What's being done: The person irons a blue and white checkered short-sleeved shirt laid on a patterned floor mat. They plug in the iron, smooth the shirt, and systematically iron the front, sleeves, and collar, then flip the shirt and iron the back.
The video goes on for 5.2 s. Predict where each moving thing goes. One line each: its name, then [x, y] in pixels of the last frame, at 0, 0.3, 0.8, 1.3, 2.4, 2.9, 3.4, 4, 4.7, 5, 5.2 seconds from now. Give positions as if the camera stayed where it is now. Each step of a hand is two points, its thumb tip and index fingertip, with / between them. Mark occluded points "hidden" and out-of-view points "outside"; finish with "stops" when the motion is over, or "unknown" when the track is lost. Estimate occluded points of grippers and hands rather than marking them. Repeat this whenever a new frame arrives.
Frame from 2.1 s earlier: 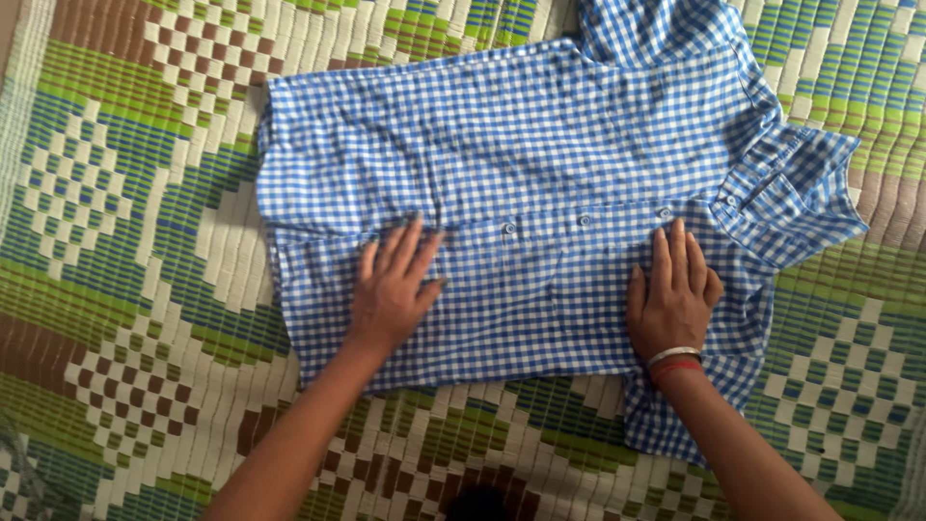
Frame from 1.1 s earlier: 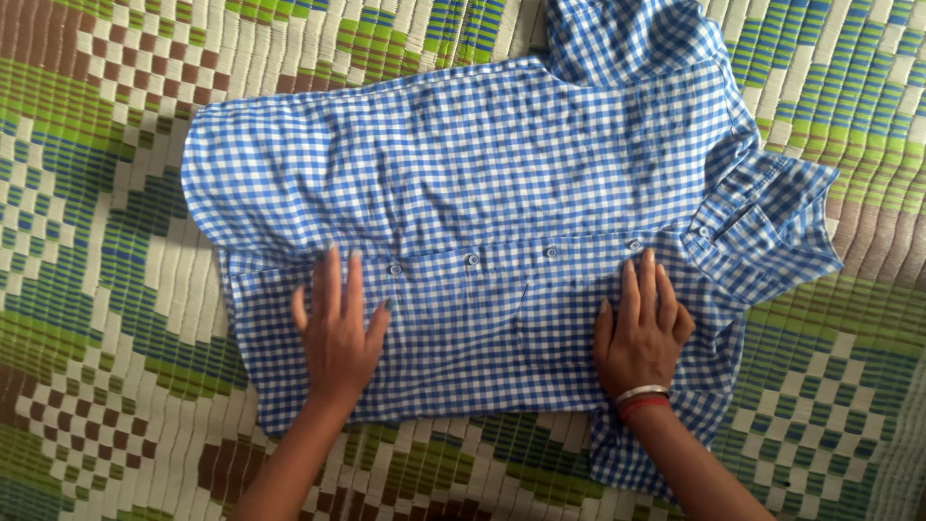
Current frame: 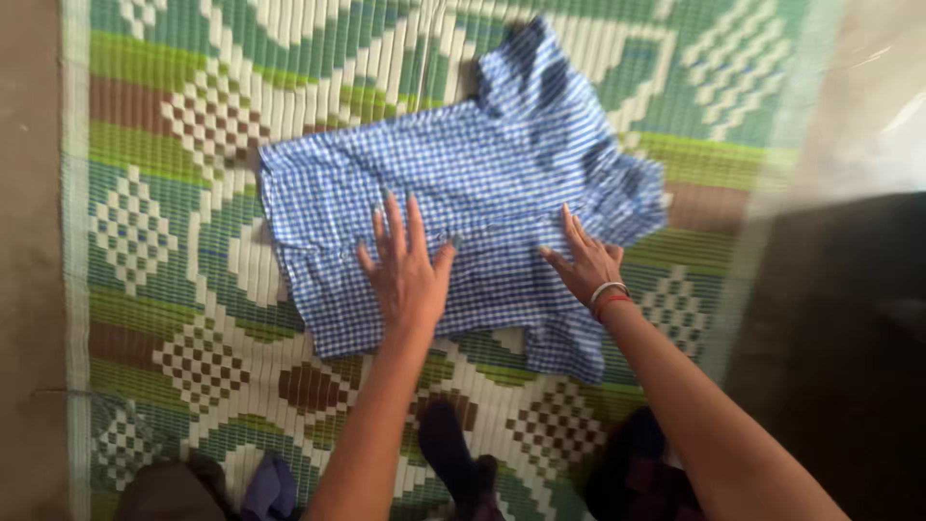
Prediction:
left hand: [455, 241]/[409, 197] [482, 498]/[414, 406] unknown
right hand: [544, 253]/[567, 210] [608, 473]/[679, 390] unknown

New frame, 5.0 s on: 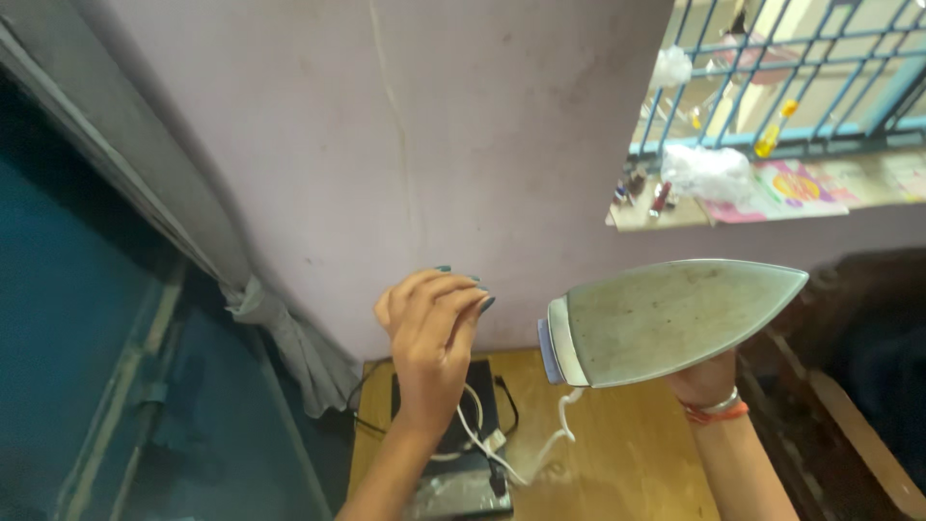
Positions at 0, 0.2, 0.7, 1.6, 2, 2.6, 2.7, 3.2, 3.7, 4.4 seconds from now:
black and silver clothes iron: [666, 323] [653, 289] [590, 238] [553, 208] [545, 194] [555, 212] [547, 215] [448, 328] [339, 481] outside
white power cord with plug: [477, 434] [477, 434] [477, 434] outside outside outside outside [140, 376] outside outside
left hand: [482, 301]/[477, 295] [454, 264]/[445, 262] [385, 132]/[372, 118] outside outside outside outside [184, 347]/[140, 314] outside outside
right hand: [712, 309]/[680, 276] [677, 292]/[663, 249] [617, 234]/[612, 229] [571, 189]/[566, 196] [567, 178]/[563, 185] [576, 201]/[572, 198] [566, 205]/[558, 204] [466, 319]/[470, 321] [354, 453]/[356, 443] outside

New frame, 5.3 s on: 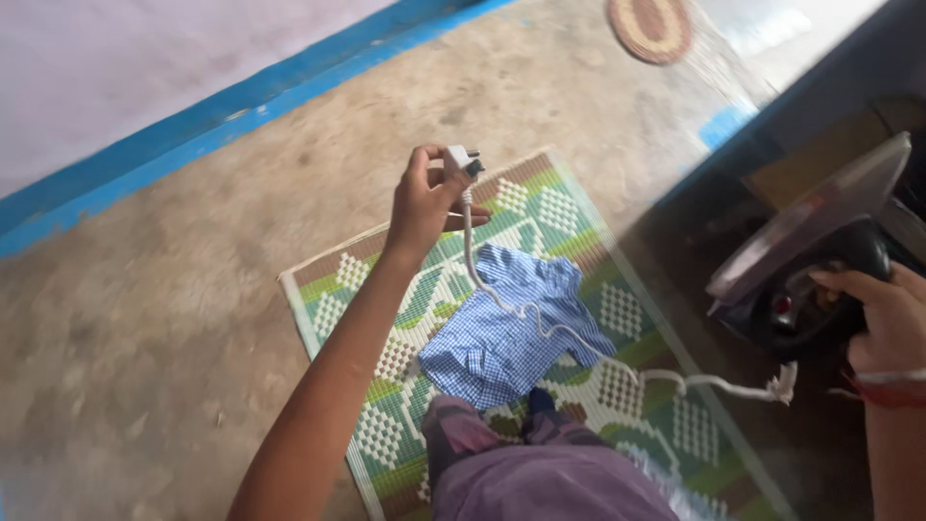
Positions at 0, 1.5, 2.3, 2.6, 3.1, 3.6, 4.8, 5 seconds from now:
blue and white checkered shirt: [506, 330] [506, 330] [554, 338] [564, 334] [561, 325] [562, 309] [556, 299] [560, 300]
black and silver clothes iron: [810, 260] outside [590, 508] [601, 473] [596, 437] stops
white power cord with plug: [460, 164] [427, 516] stops
left hand: [466, 172]/[451, 158] [598, 406]/[613, 388] [484, 341]/[481, 330] [499, 333]/[490, 332] [489, 333]/[488, 333] [487, 305]/[488, 300] [488, 348]/[501, 342] [494, 330]/[496, 324]
right hand: [823, 279]/[830, 280] outside [576, 500]/[593, 503] [585, 467]/[605, 470] [541, 399]/[553, 410] [536, 389]/[545, 391] [537, 392]/[538, 384] [546, 403]/[545, 397]

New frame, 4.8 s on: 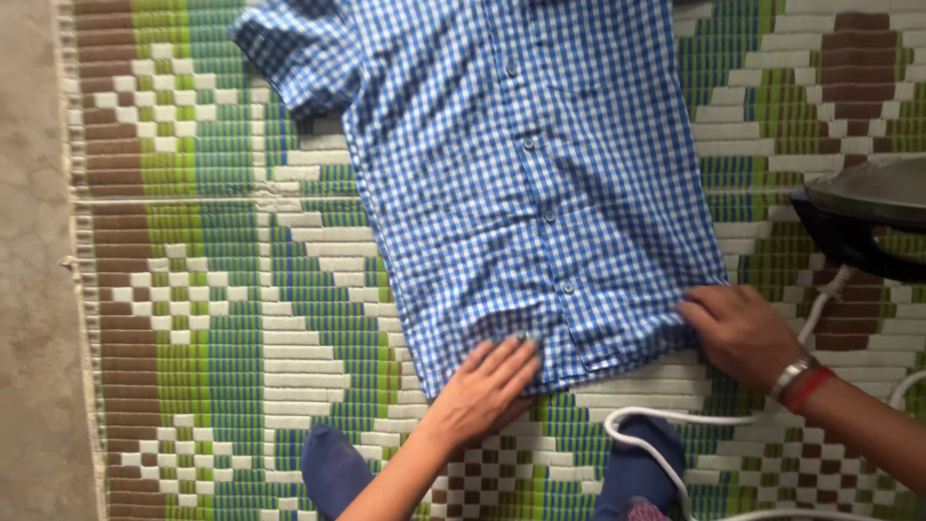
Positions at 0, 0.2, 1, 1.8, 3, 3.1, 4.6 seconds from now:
blue and white checkered shirt: [532, 166] [548, 163] [591, 143] stops
black and silver clothes iron: [868, 217] [868, 217] [868, 217] [868, 217] [680, 179] [683, 179] [656, 301]
left hand: [530, 400]/[535, 358] [491, 355]/[479, 337] [429, 360]/[415, 334] [663, 321]/[667, 272] [682, 362]/[692, 322] [593, 304]/[591, 262] [484, 245]/[451, 211]
right hand: [703, 322]/[685, 302] [749, 326]/[730, 314] [756, 276]/[769, 238] [823, 270]/[875, 262] [695, 170]/[709, 154] [695, 172]/[723, 150] [678, 323]/[701, 298]

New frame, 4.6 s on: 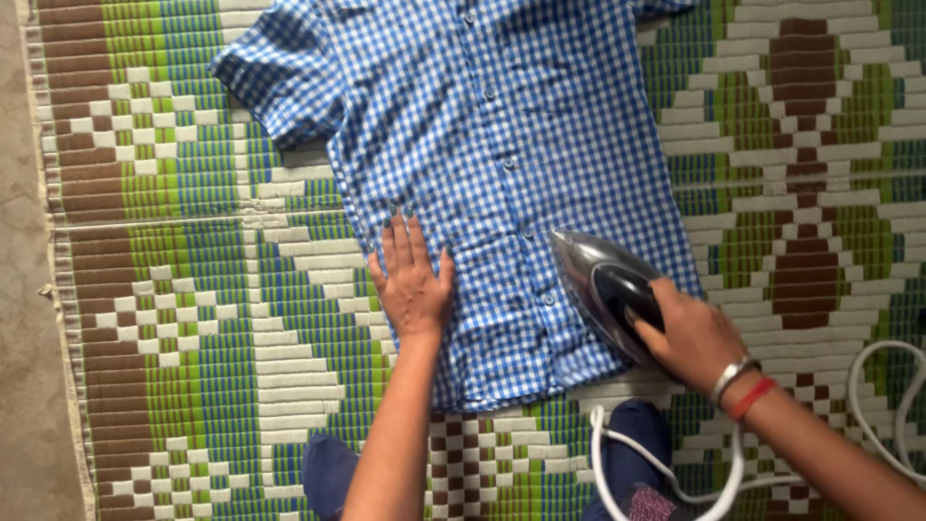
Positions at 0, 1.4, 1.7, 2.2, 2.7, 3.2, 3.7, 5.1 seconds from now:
black and silver clothes iron: [615, 294] [641, 303] [648, 295] [657, 309] [663, 296] [717, 199] [639, 175] [635, 100]
white power cord with plug: [709, 512] [709, 512] [709, 512] [709, 512] [709, 512] [709, 512] [709, 512] [679, 340]
left hand: [444, 249]/[408, 216] [520, 390]/[546, 366] [522, 393]/[550, 363] [523, 385]/[551, 357] [524, 382]/[553, 356] [577, 353]/[592, 317] [615, 396]/[644, 365] [703, 394]/[694, 389]
right hand: [636, 315]/[657, 290] [676, 329]/[668, 311] [680, 319]/[677, 308] [695, 337]/[685, 322] [704, 324]/[686, 305] [731, 193]/[739, 180] [646, 160]/[654, 106] [642, 86]/[653, 29]

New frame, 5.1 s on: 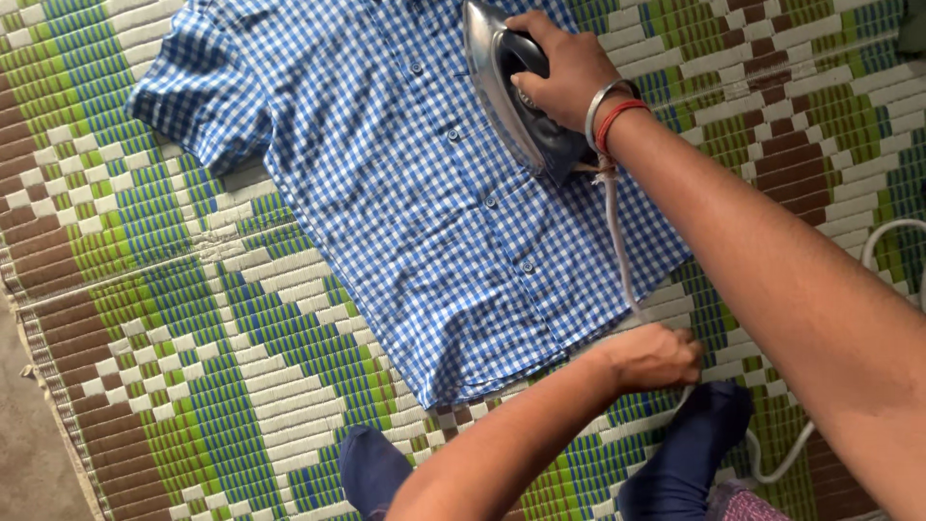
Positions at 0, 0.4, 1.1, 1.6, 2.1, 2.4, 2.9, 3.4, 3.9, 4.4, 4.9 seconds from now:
black and silver clothes iron: [521, 90] [555, 111] [561, 82] outside outside outside outside outside outside outside outside
white power cord with plug: [639, 318] outside stops
left hand: [680, 370]/[671, 367] [562, 346]/[566, 332] [407, 305]/[388, 296] [387, 231]/[350, 217] [512, 85]/[461, 25] [506, 98]/[457, 41] [494, 65]/[449, 39] [370, 7]/outside [368, 4]/outside stops
right hand: [521, 76]/[514, 20] [548, 99]/[551, 48] [559, 78]/[553, 25] outside outside outside outside outside outside outside outside

